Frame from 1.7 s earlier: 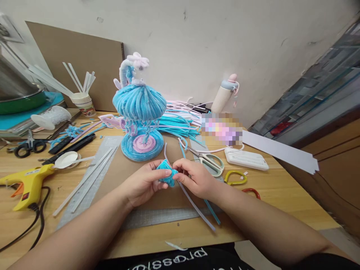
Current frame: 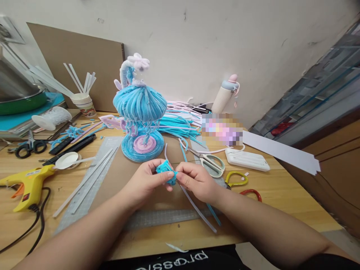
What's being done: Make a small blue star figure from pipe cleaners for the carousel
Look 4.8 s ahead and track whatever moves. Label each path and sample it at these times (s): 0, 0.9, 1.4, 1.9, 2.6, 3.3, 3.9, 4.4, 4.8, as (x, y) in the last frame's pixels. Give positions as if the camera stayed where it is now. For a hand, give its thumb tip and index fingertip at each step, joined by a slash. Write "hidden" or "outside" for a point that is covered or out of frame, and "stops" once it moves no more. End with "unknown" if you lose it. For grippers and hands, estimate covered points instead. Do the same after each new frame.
small blue pipe-cleaner star: (166, 173) (163, 169) (165, 171) (163, 174) (169, 184) (172, 189) (173, 187) (169, 171) (171, 179)
white and pale green scissors: (206, 161) (206, 161) (216, 169) (215, 189) (209, 213) (206, 215) (203, 214) (213, 168) (214, 166)
left hand: (176, 173)/(173, 172) (172, 169)/(168, 169) (168, 170)/(167, 166) (169, 177)/(168, 178) (176, 187)/(176, 188) (181, 194)/(181, 196) (183, 192)/(182, 193) (172, 172)/(170, 167) (180, 183)/(173, 170)
right hand: (175, 176)/(178, 183) (193, 154)/(198, 164) (225, 174)/(224, 174) (250, 195)/(199, 202) (213, 245)/(193, 219) (201, 239)/(197, 221) (188, 222)/(198, 226) (214, 171)/(220, 178) (178, 175)/(180, 183)

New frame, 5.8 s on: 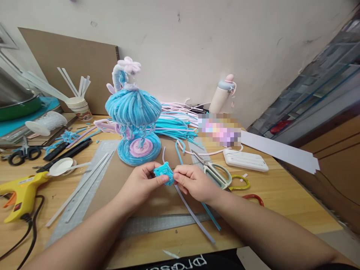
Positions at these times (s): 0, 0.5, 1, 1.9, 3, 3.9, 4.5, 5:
small blue pipe-cleaner star: (164, 174) (166, 173) (166, 174) (167, 171) (169, 171) (172, 184) (170, 186) (170, 181)
left hand: (171, 176)/(167, 176) (170, 173)/(167, 173) (171, 177)/(170, 171) (168, 168)/(166, 166) (162, 163)/(166, 171) (172, 184)/(172, 176) (168, 180)/(170, 177) (167, 175)/(170, 170)
right hand: (171, 174)/(177, 185) (172, 172)/(172, 176) (173, 174)/(173, 178) (171, 175)/(169, 173) (176, 166)/(174, 167) (176, 178)/(167, 181) (175, 182)/(165, 184) (176, 177)/(167, 179)

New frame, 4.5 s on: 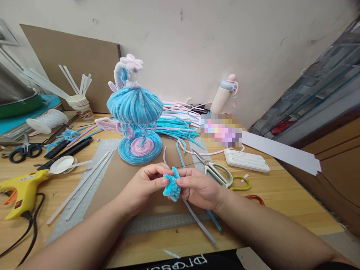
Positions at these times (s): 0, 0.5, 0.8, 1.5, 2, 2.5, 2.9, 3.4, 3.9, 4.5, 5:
small blue pipe-cleaner star: (172, 185) (171, 181) (172, 184) (172, 172) (172, 177) (174, 173) (173, 177) (174, 177) (176, 172) (176, 177) (173, 175)
left hand: (170, 179)/(171, 176) (168, 175)/(171, 169) (171, 177)/(173, 173) (167, 166)/(166, 178) (171, 171)/(169, 179) (169, 170)/(167, 168) (170, 174)/(172, 168) (166, 173)/(170, 168) (168, 173)/(166, 169) (165, 174)/(168, 179) (166, 172)/(167, 171)
right hand: (176, 181)/(166, 184) (177, 176)/(168, 178) (176, 177)/(168, 180) (175, 170)/(170, 172) (172, 176)/(171, 176) (173, 176)/(171, 171) (176, 172)/(168, 173) (179, 175)/(170, 173) (175, 177)/(175, 174) (174, 181)/(168, 175) (174, 177)/(169, 176)

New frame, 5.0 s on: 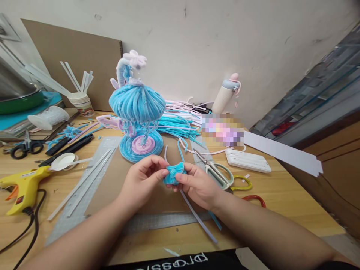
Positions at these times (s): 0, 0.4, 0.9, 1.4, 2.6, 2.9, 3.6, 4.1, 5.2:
small blue pipe-cleaner star: (174, 173) (172, 179) (171, 180) (179, 174) (179, 176) (178, 177) (178, 176) (175, 180) (173, 171)
left hand: (168, 170)/(169, 169) (171, 172)/(168, 170) (170, 173)/(166, 174) (168, 173)/(169, 173) (168, 174)/(168, 174) (167, 175)/(168, 178) (172, 173)/(168, 180) (170, 174)/(162, 186) (164, 160)/(167, 161)
right hand: (176, 176)/(170, 174) (177, 173)/(169, 177) (175, 175)/(168, 181) (174, 178)/(172, 173) (174, 179)/(174, 179) (173, 181)/(173, 180) (173, 183)/(175, 181) (170, 183)/(172, 183) (178, 168)/(172, 171)

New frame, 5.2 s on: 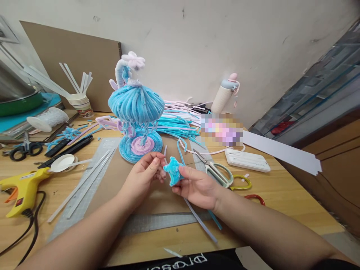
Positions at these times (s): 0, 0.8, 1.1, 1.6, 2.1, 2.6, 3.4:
small blue pipe-cleaner star: (173, 171) (170, 165) (169, 166) (168, 176) (171, 180) (169, 168) (169, 174)
left hand: (164, 160)/(166, 161) (165, 165)/(161, 177) (165, 165)/(160, 177) (170, 169)/(170, 175) (172, 173)/(173, 179) (168, 167)/(170, 168) (170, 171)/(173, 171)
right hand: (177, 168)/(172, 171) (175, 168)/(174, 171) (175, 169)/(177, 177) (175, 175)/(172, 177) (178, 177)/(173, 178) (179, 168)/(172, 166) (179, 173)/(174, 175)

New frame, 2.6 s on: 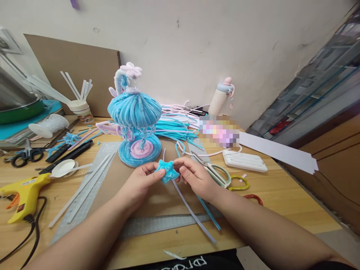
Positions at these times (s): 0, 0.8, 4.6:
left hand: (166, 170)/(168, 171) (169, 174)/(171, 174) (158, 167)/(160, 164)
right hand: (177, 171)/(170, 169) (177, 175)/(172, 178) unknown

